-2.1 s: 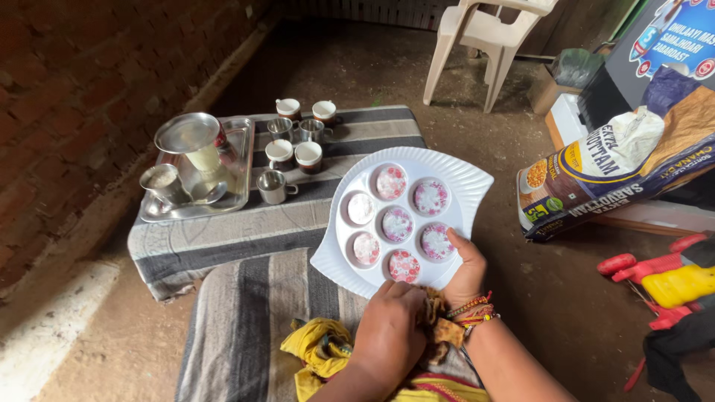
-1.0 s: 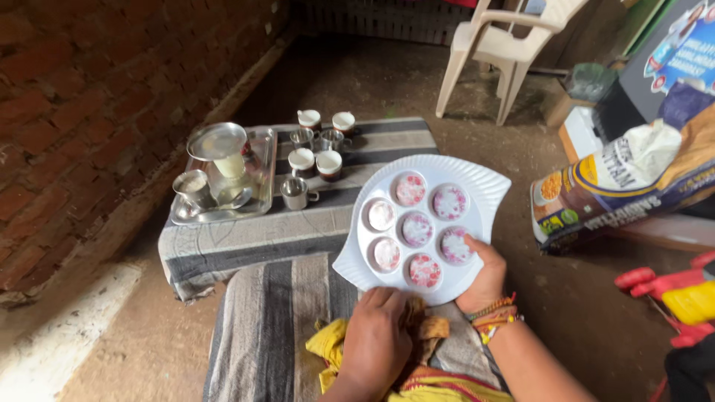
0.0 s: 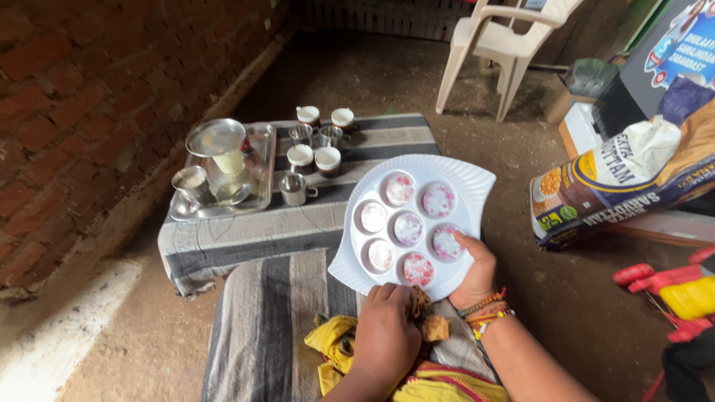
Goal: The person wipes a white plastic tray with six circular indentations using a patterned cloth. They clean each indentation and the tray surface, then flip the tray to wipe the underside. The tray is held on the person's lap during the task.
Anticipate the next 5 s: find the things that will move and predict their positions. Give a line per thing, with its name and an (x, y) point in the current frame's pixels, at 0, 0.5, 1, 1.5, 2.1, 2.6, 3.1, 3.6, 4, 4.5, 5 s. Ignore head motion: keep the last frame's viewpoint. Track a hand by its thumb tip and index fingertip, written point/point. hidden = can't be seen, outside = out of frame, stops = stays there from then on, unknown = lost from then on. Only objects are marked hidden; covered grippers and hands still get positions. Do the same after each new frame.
white plastic tray with round floral indentations: (409, 228) (407, 229) (409, 231) (410, 230) (403, 235) (400, 236) (401, 235) (411, 219) (411, 213) (395, 226) (372, 245)
brown-orange patterned cloth: (426, 317) (426, 322) (445, 299) (406, 303) (401, 315) (397, 305) (401, 332) (377, 325) (377, 325) (377, 325) hidden
yellow cloth with red border: (333, 346) (333, 346) (333, 346) (333, 346) (333, 346) (333, 346) (333, 346) (333, 346) (339, 367) (294, 345) (341, 319)
left hand: (402, 320)/(412, 299) (407, 316)/(408, 305) (430, 312)/(448, 277) (388, 311)/(400, 286) (386, 324)/(396, 299) (384, 314)/(388, 280) (386, 340)/(387, 333) (355, 300)/(352, 301) (329, 349)/(326, 327) (298, 290)/(299, 296) (416, 298)/(417, 273)
right hand: (460, 235)/(442, 221) (460, 234)/(442, 223) (459, 236)/(442, 228) (461, 236)/(445, 224) (450, 238)/(433, 226) (447, 240)/(427, 226) (447, 240)/(430, 227) (456, 233)/(441, 215) (453, 231)/(440, 210) (450, 228)/(428, 216) (441, 234)/(405, 233)

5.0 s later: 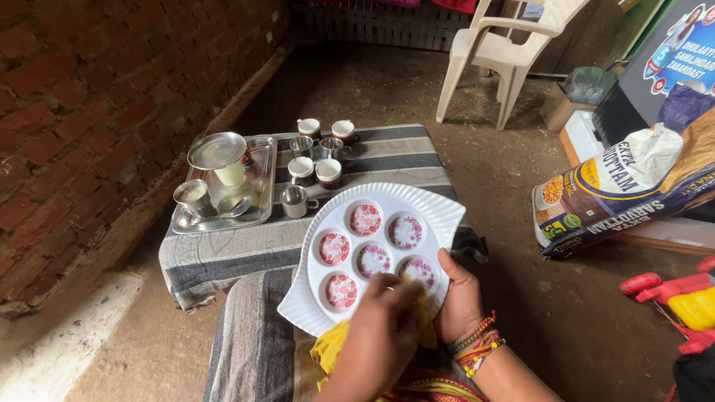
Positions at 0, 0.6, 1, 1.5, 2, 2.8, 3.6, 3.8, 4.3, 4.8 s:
white plastic tray with round floral indentations: (373, 260) (365, 275) (367, 276) (367, 273) (367, 274) (375, 267) (378, 264) (387, 251) (417, 224) (394, 242)
yellow cloth with red border: (338, 344) (365, 335) (362, 341) (359, 336) (363, 339) (346, 336) (354, 351) (360, 343) (405, 357) (405, 357)
left hand: (418, 316)/(419, 290) (438, 256)/(434, 251) (441, 287)/(441, 284) (432, 278)/(437, 269) (433, 268)/(432, 257) (420, 321)/(428, 308) (438, 312)/(437, 306) (463, 339)/(469, 343) (345, 307)/(348, 295) (348, 287)/(329, 282)
right hand: (443, 249)/(407, 247) (451, 243)/(412, 247) (450, 254)/(413, 250) (447, 252)/(408, 259) (450, 251)/(420, 255) (444, 247)/(416, 246) (452, 248)/(428, 242) (457, 238)/(427, 231) (484, 230)/(454, 211) (474, 231)/(437, 218)

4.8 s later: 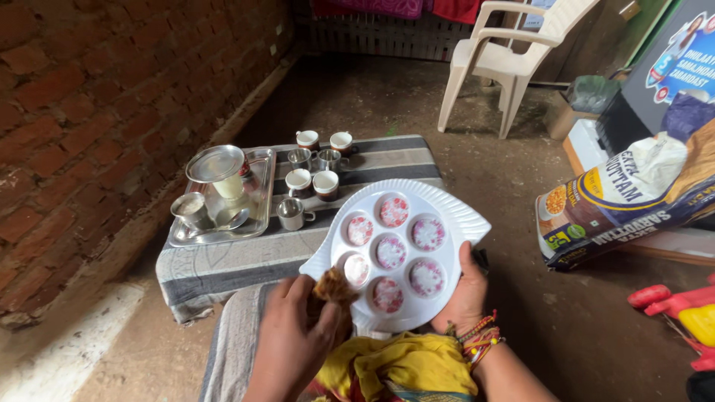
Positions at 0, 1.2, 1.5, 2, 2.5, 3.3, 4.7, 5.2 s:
white plastic tray with round floral indentations: (391, 252) (400, 265) (399, 264) (389, 274) (387, 276) (387, 277) (387, 264) (390, 270)
brown-orange patterned cloth: (334, 293) (463, 318) (471, 309) (489, 313) (535, 339) (520, 345) (336, 366) (282, 368)
yellow cloth with red border: (397, 364) (397, 364) (397, 364) (397, 364) (397, 364) (397, 364) (397, 364) (414, 368)
left hand: (342, 300)/(324, 295) (447, 322)/(449, 305) (455, 313)/(451, 299) (453, 313)/(455, 299) (462, 332)/(465, 307) (451, 320)/(461, 314) (319, 315)/(319, 311) (388, 381)/(381, 350)
right hand: (471, 242)/(434, 228) (481, 245)/(445, 238) (483, 228)/(470, 235) (463, 244)/(458, 244) (466, 246)/(462, 244) (463, 245)/(456, 246) (470, 240)/(458, 239) (470, 272)/(466, 261)

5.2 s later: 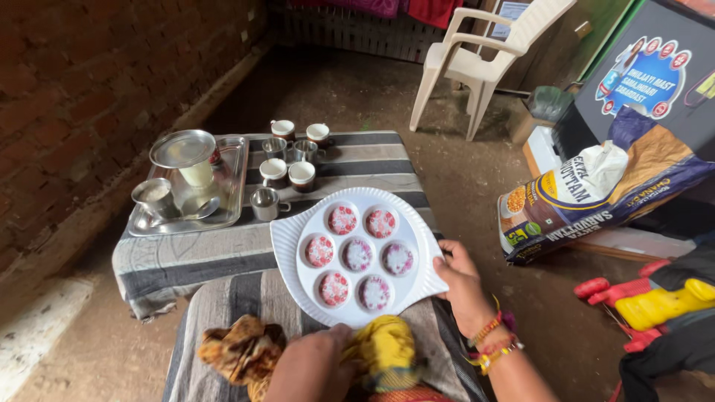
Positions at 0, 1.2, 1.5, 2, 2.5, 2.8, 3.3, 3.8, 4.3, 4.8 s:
white plastic tray with round floral indentations: (357, 256) (374, 253) (369, 228) (377, 234) (368, 233) (366, 235) (365, 239) (365, 235) (372, 233) (368, 244)
yellow cloth with red border: (380, 348) (407, 324) (401, 300) (408, 341) (392, 336) (389, 312) (403, 301) (408, 311) (394, 316) (398, 324)
left hand: (355, 362)/(348, 334) (408, 335)/(411, 316) (402, 291)/(401, 271) (403, 314)/(412, 301) (374, 316)/(387, 304) (385, 324)/(390, 310) (402, 309)/(410, 306) (401, 313)/(411, 311) (387, 314)/(396, 311) (389, 327)/(401, 322)
right hand: (435, 257)/(430, 246) (427, 217)/(411, 222) (434, 235)/(419, 226) (442, 239)/(423, 232) (431, 240)/(419, 234) (432, 241)/(420, 234) (426, 245)/(402, 241) (426, 243)/(395, 246) (432, 240)/(410, 236) (429, 242)/(419, 234)

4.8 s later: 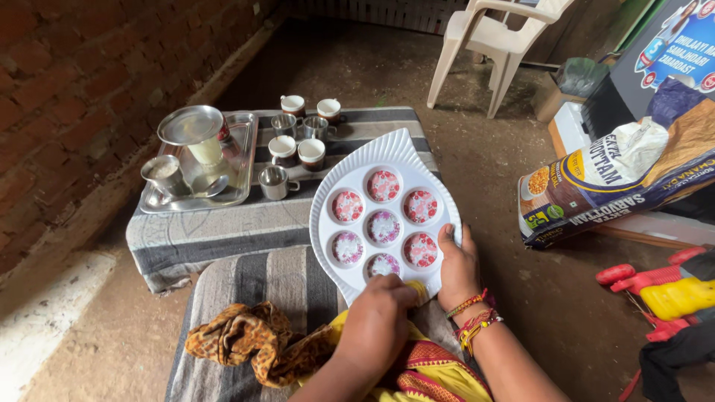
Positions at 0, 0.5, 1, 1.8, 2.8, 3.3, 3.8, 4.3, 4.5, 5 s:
white plastic tray with round floral indentations: (383, 224) (387, 222) (387, 223) (399, 221) (387, 232) (387, 235) (392, 234) (383, 229) (401, 212) (410, 208)
brown-orange patterned cloth: (252, 341) (252, 341) (252, 341) (252, 341) (252, 341) (252, 341) (252, 341) (252, 341) (252, 341) (295, 283)
yellow cloth with red border: (411, 307) (358, 319) (364, 319) (419, 325) (407, 334) (405, 336) (401, 328) (352, 316) (353, 312) (341, 326)
left hand: (401, 310)/(414, 305) (422, 328)/(430, 316) (420, 322)/(432, 307) (397, 337)/(407, 329) (377, 309)/(383, 310) (371, 323)/(379, 318) (361, 320)/(363, 315) (410, 340)/(410, 338) (357, 334)/(357, 316) (292, 272)/(283, 265)
right hand: (446, 225)/(437, 216) (448, 226)/(444, 218) (447, 226)/(442, 219) (450, 214)/(449, 209) (430, 222)/(433, 213) (429, 221)/(430, 216) (438, 224)/(436, 216) (438, 217)/(429, 210) (458, 212)/(450, 204) (474, 207)/(441, 201)

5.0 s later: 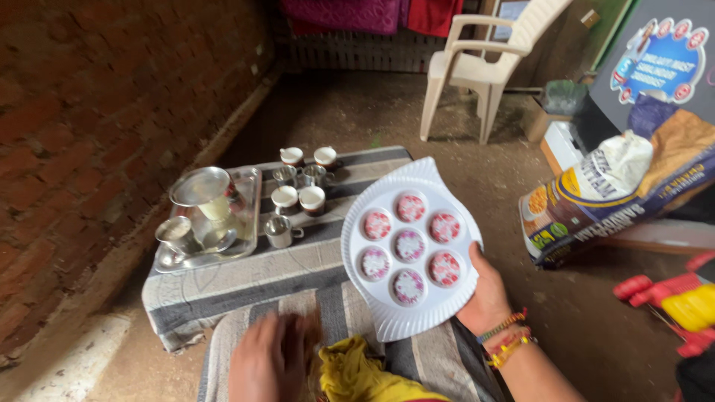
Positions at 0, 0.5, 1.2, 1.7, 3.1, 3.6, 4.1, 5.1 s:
white plastic tray with round floral indentations: (410, 247) (404, 254) (399, 259) (398, 258) (397, 239) (411, 260) (420, 253) (395, 275)
brown-orange patterned cloth: (302, 341) (408, 320) (425, 323) (427, 311) (316, 358) stops
yellow cloth with red border: (357, 372) (357, 372) (357, 372) (357, 372) (357, 372) (357, 372) (364, 398) (379, 366)
left hand: (301, 324)/(292, 317) (418, 359)/(404, 317) (444, 346)/(446, 336) (448, 343)/(452, 323) (342, 317)/(336, 298) (315, 316)/(307, 306) (367, 401)/(370, 382) (463, 296)/(451, 293)
right hand: (472, 241)/(440, 237) (468, 245)/(439, 243) (465, 250)/(439, 249) (462, 250)/(435, 266) (457, 255)/(430, 239) (489, 243)/(446, 233) (497, 245)/(455, 230) (499, 262)/(454, 253)

